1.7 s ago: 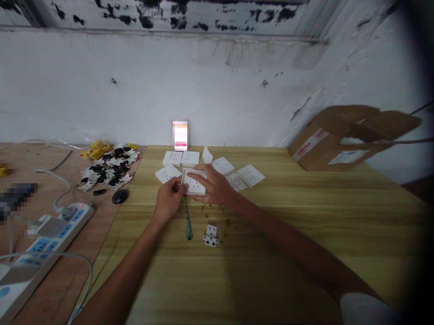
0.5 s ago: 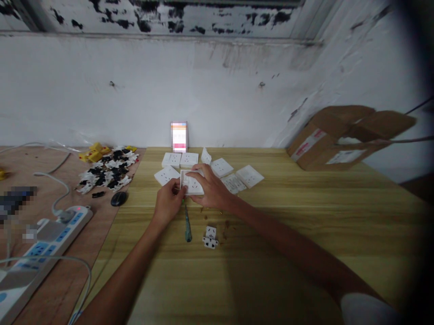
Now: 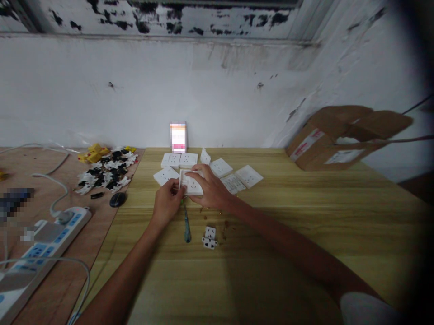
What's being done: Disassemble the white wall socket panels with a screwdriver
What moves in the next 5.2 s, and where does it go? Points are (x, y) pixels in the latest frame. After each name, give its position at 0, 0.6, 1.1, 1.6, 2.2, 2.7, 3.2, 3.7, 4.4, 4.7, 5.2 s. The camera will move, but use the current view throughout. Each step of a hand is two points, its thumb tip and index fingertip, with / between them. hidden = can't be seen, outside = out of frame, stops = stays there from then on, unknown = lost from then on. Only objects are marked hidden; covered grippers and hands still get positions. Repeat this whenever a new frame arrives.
right hand: (190, 194)/(186, 175) (190, 195)/(185, 175) (189, 195)/(186, 176) (190, 196)/(185, 183) (190, 196)/(185, 184) (190, 196)/(185, 180) stops

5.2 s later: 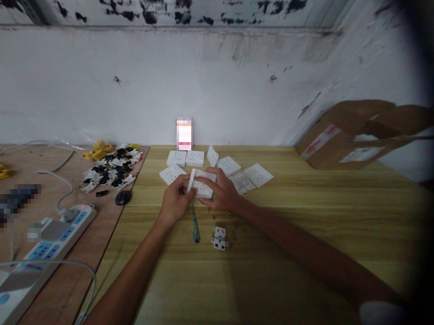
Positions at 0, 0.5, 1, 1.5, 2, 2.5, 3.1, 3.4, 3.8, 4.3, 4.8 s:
left hand: (197, 189)/(195, 179) (196, 189)/(195, 178) (196, 189)/(195, 179) (198, 189)/(195, 179) (198, 189)/(195, 179) (200, 188)/(195, 180) (199, 190)/(195, 189) (195, 188)/(192, 188) (195, 188)/(191, 191) (194, 188)/(192, 185) (195, 189)/(193, 186)
right hand: (199, 196)/(197, 178) (199, 197)/(197, 178) (199, 196)/(199, 179) (199, 197)/(201, 180) (199, 199)/(202, 178) (207, 173)/(205, 165) (204, 174)/(201, 174) (206, 174)/(200, 174) (205, 176)/(201, 176) (206, 177)/(198, 174) (201, 182)/(200, 180)

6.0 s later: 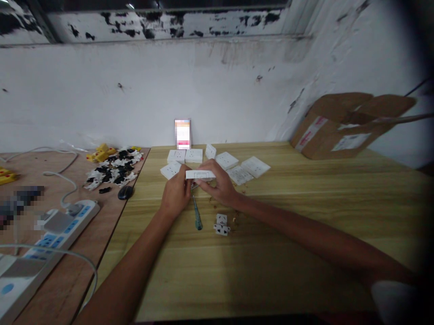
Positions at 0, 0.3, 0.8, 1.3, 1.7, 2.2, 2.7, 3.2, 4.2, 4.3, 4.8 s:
white wall socket panel: (200, 174) (200, 175) (199, 176) (199, 176) (202, 166) (199, 165) (199, 169) stops
left hand: (190, 179)/(193, 176) (190, 179)/(192, 176) (189, 178)/(190, 175) (190, 178)/(191, 175) (191, 171)/(188, 167) (183, 173)/(183, 170) (184, 173)/(184, 172) (184, 174)/(185, 175) (185, 177)/(187, 179) stops
right hand: (198, 181)/(198, 172) (196, 180)/(198, 173) (201, 182)/(195, 173) (198, 182)/(196, 173) (210, 158)/(205, 155) (204, 170)/(197, 162) (205, 177)/(196, 168) (210, 164)/(203, 158) (197, 169)/(194, 166) stops

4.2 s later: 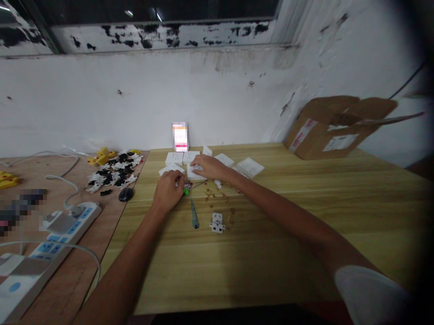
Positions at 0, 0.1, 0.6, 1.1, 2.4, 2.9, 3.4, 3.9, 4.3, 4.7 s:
right hand: (194, 170)/(191, 167) (193, 170)/(191, 168) (193, 170)/(191, 169) (195, 171)/(192, 167) (195, 171)/(191, 167) (195, 172)/(191, 166) (195, 170)/(192, 170) (195, 176)/(191, 164) (201, 180)/(191, 165) (194, 169)/(187, 164)

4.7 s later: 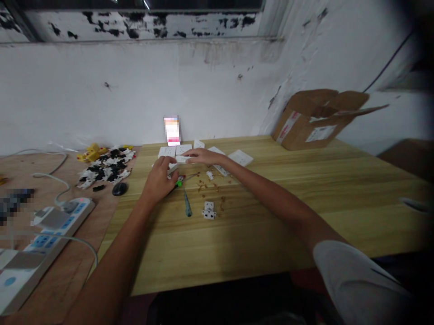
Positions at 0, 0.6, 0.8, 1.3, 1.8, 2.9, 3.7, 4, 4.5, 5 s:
right hand: (187, 161)/(180, 156) (184, 168)/(175, 162) (186, 168)/(175, 163) stops

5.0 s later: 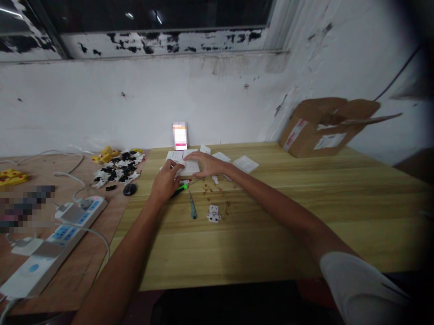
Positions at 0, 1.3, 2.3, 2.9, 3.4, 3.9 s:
white wall socket panel: (189, 167) (189, 167) (189, 168) (190, 163) (197, 153) (211, 169)
left hand: (179, 176)/(184, 168) (178, 177)/(185, 169) (179, 177)/(185, 169) (182, 174)/(181, 164) (188, 181)/(188, 182) (195, 191)/(196, 190)
right hand: (193, 176)/(183, 160) (193, 177)/(184, 161) (194, 176)/(184, 161) (195, 172)/(185, 153) (205, 144)/(192, 149) (216, 166)/(213, 163)

